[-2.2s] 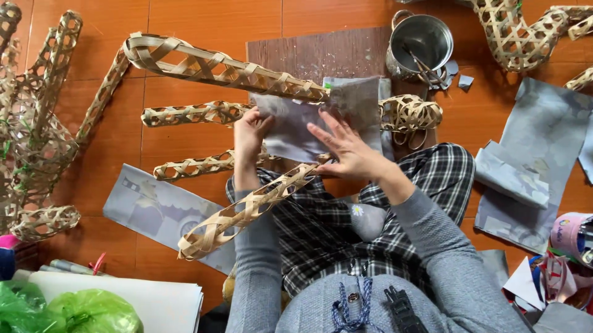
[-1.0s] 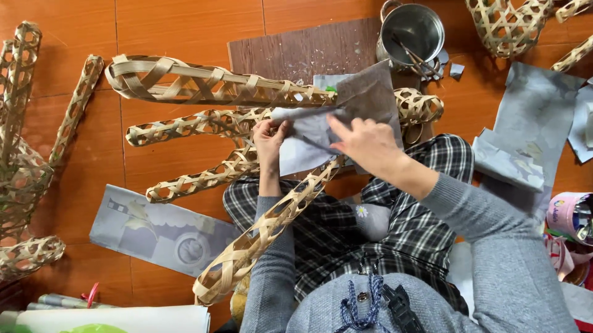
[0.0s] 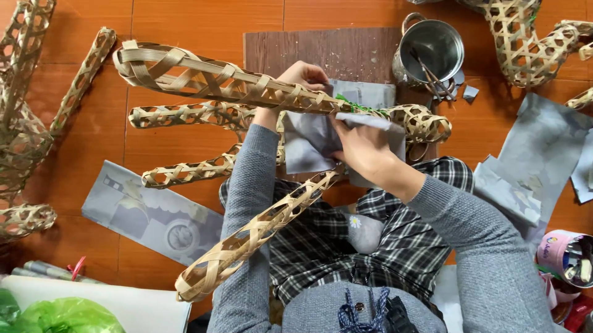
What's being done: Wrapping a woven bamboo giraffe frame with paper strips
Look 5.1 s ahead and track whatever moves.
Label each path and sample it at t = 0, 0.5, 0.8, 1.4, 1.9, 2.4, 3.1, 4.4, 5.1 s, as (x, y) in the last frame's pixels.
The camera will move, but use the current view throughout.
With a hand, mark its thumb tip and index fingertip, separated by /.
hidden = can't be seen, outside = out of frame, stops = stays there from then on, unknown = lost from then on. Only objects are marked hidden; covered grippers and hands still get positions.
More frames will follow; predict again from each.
woven bamboo giraffe frame: (287, 134) (282, 128) (281, 128) (280, 133) (278, 125) (280, 123) (280, 124) (286, 122) (298, 135)
grey patterned paper sheet: (329, 139) (325, 127) (324, 125) (329, 116) (331, 117) (332, 111) (329, 101) (331, 112) (359, 139)
left hand: (327, 89)/(334, 84) (293, 148)/(279, 130) (294, 161)/(270, 134) (329, 120)/(329, 100) (321, 91)/(325, 96) (317, 83)/(318, 93) (325, 138)/(334, 118) (334, 172)/(329, 176) (356, 130)/(355, 111)
right hand: (332, 158)/(329, 115) (331, 148)/(339, 112) (331, 147)/(339, 107) (334, 141)/(334, 109) (329, 134)/(332, 109) (341, 92)/(348, 71) (346, 69)/(357, 45) (349, 85)/(357, 58) (377, 112)/(380, 103)

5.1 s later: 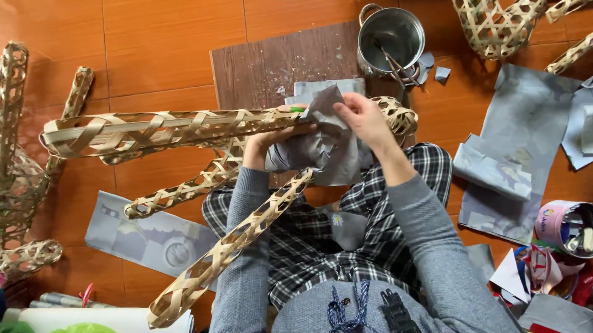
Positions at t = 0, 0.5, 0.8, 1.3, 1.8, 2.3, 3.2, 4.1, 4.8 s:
woven bamboo giraffe frame: (259, 143) (263, 152) (264, 149) (264, 155) (261, 143) (243, 150) (231, 140) (250, 117) (199, 59)
grey patterned paper sheet: (320, 139) (317, 142) (313, 145) (315, 152) (311, 143) (250, 139) (224, 126) (204, 107) (161, 65)
left hand: (316, 130)/(314, 111) (321, 123)/(315, 110) (324, 126)/(324, 103) (321, 131)/(321, 99) (309, 120)/(311, 117) (197, 162)/(229, 105) (134, 129)/(153, 102) (182, 133)/(194, 125) (215, 137)/(218, 140)
right hand: (329, 110)/(333, 101) (335, 99)/(342, 106) (313, 149)/(316, 117) (323, 128)/(311, 129) (347, 88)/(333, 84) (277, 213)/(268, 160) (287, 196)/(279, 175) (333, 194)/(315, 184) (257, 126)/(266, 112)

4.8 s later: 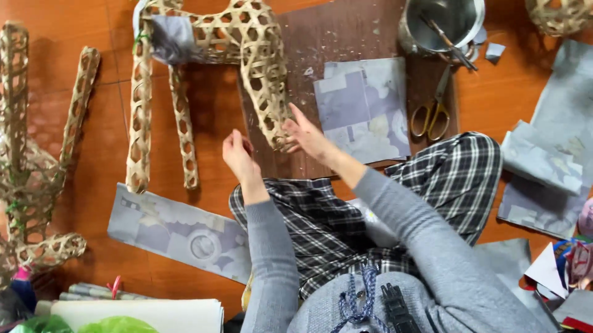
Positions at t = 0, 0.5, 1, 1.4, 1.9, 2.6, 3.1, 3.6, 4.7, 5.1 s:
grey patterned paper sheet: (361, 113) (367, 117) (365, 114) (344, 107) (336, 112) (330, 116) (333, 117) (334, 110) (335, 119) (331, 114)
two-stick glue brush: (448, 42) (444, 31) (429, 45) (418, 82) (333, 94) (324, 120) (378, 167) (356, 73) (373, 149) (323, 114)
left hand: (235, 130)/(238, 132) (341, 151)/(323, 152) (333, 145)/(322, 149) (318, 140)/(314, 140) (324, 135)/(314, 140) (320, 142)/(310, 144) (321, 144)/(318, 140) (323, 141)/(323, 137) stops
right hand: (286, 120)/(292, 101) (470, 61)/(468, 55) (445, 63)/(443, 59) (435, 121)/(425, 114) (350, 127)/(338, 111) (348, 155)/(344, 143) (397, 196)/(395, 187) (379, 103)/(372, 87) (404, 174)/(393, 155) (353, 137)/(336, 124)

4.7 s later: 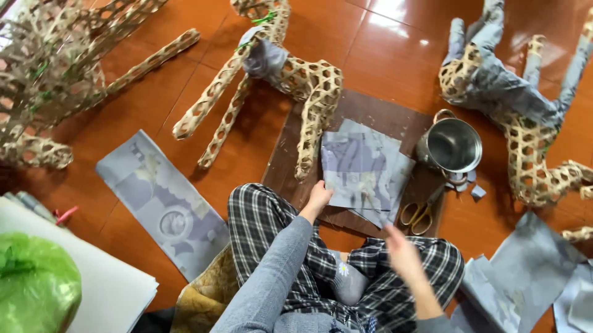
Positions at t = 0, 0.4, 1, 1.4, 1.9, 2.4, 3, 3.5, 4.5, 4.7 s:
grey patterned paper sheet: (356, 171) (353, 169) (361, 170) (359, 171) (358, 172) (354, 171) (365, 173) (346, 179) (363, 235) (338, 215)
two-stick glue brush: (373, 208) (348, 165) (341, 213) (355, 170) (407, 180) (391, 173) (457, 164) stops
left hand: (332, 190)/(331, 187) (332, 191)/(332, 187) (332, 185)/(332, 186) (329, 186)/(327, 185) (328, 187)/(327, 184) (329, 185)/(329, 183) (340, 186)/(339, 183) (338, 158)/(338, 150) (314, 165)/(317, 159) (290, 148)/(314, 163)
right hand: (388, 241)/(385, 224) (358, 195)/(351, 178) (354, 251)/(353, 229) (364, 208)/(366, 190) (407, 206)/(407, 192) (393, 203)/(396, 201) (471, 168)/(490, 166) (388, 172)/(385, 168) (383, 200)/(379, 196) (346, 154)/(356, 160)

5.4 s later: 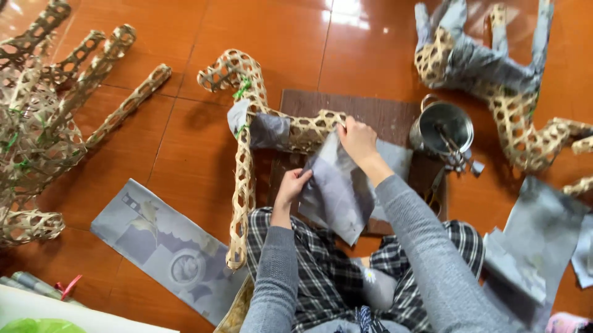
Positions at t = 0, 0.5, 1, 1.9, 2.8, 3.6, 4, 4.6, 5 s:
woven bamboo giraffe frame: (298, 134) (298, 134) (299, 135) (303, 133) (300, 133) (300, 132) (302, 133) (261, 107) (259, 106)
grey patterned paper sheet: (338, 185) (336, 185) (335, 181) (343, 173) (346, 176) (346, 174) (349, 175) (298, 145) (294, 144)
grey patterned paper sheet: hidden (319, 196) (319, 196) (319, 196) (319, 196) (319, 196) (319, 196) (343, 189) (365, 180)
left hand: (312, 173)/(310, 180) (315, 172)/(312, 178) (316, 172)/(314, 176) (345, 167)/(334, 159) (346, 167)/(340, 164) (344, 164)/(352, 174) (352, 169)/(340, 162) (302, 141)/(291, 133) (347, 187)/(345, 180)
right hand: (338, 127)/(349, 129) (324, 165)/(345, 146) (325, 164)/(360, 142) (344, 182)/(355, 167) (371, 171)/(373, 171) (344, 169)/(346, 165) (342, 151)/(355, 129) (356, 215)/(370, 209) (390, 198)/(395, 189)

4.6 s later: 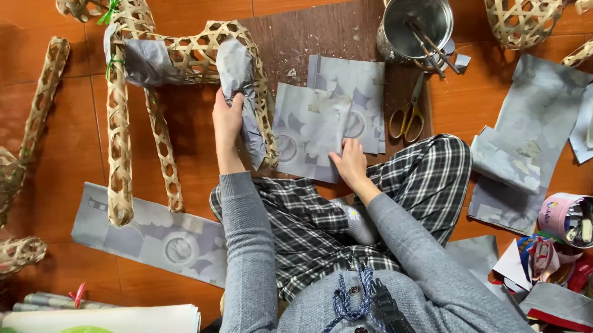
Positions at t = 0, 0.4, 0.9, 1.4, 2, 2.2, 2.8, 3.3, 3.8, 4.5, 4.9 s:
grey patterned paper sheet: (310, 131) (329, 118) (341, 106) (341, 108) (335, 106) (332, 106) stops
two-stick glue brush: (429, 44) (429, 44) (429, 44) (400, 52) (349, 130) (318, 118) (354, 159) (371, 120) (338, 122) (317, 109) (325, 119)
left hand: (242, 93)/(227, 85) (303, 136)/(300, 128) (312, 139)/(297, 133) (307, 138)/(300, 136) (307, 135)/(305, 134) (309, 138)/(308, 138) (306, 135)/(305, 134) (307, 136)/(308, 134) (307, 137)/(309, 135) (307, 136)/(310, 136) (300, 129)/(304, 131)
right hand: (330, 156)/(343, 145) (362, 128)/(365, 117) (399, 64)/(398, 63) (412, 67)/(415, 66) (371, 164)/(362, 144) (349, 142)/(334, 125) (373, 192)/(368, 174) (383, 154)/(387, 140) (366, 154)/(354, 134) (346, 140)/(331, 121) (337, 149)/(333, 138)

